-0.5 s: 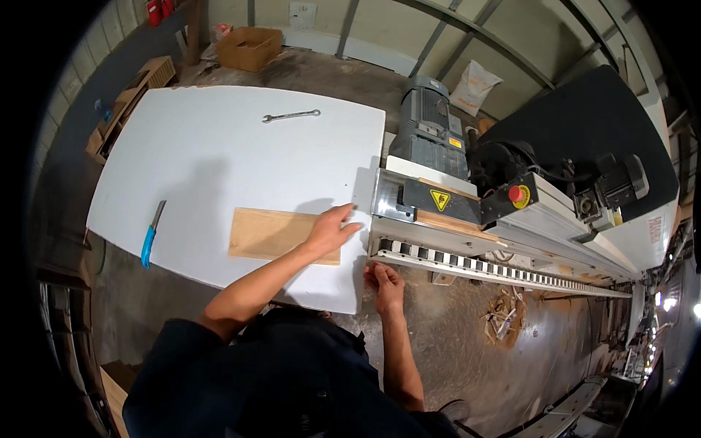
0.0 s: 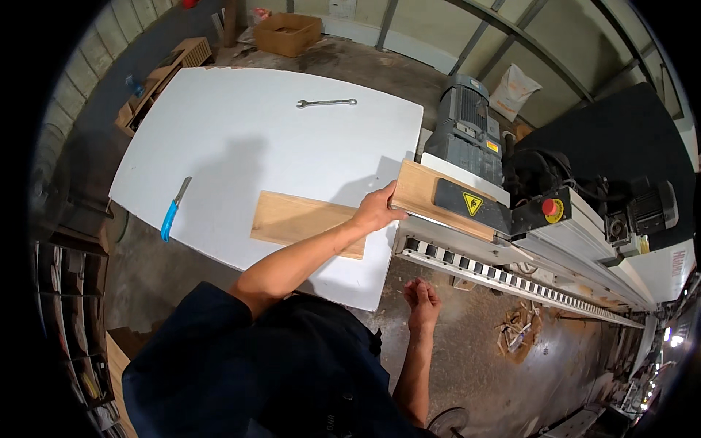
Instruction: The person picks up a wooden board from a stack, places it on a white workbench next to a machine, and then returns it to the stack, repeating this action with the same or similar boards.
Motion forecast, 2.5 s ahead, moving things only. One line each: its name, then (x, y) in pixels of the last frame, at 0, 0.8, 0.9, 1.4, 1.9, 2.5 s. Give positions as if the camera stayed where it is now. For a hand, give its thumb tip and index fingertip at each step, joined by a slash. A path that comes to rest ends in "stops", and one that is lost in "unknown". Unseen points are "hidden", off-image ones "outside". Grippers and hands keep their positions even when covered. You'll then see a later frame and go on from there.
light wooden board: (447, 204) (344, 207) (330, 207) (298, 210) (275, 209) (252, 203)
left hand: (405, 213)/(397, 182) (288, 218)/(292, 199) (278, 224)/(277, 200) (241, 225)/(249, 205) (225, 233)/(225, 206) (202, 237)/(205, 212)
right hand: (422, 284)/(418, 281) (395, 218)/(388, 213) (387, 215)/(381, 208) (366, 215)/(362, 209) (348, 214)/(341, 209) (319, 205)/(309, 199)

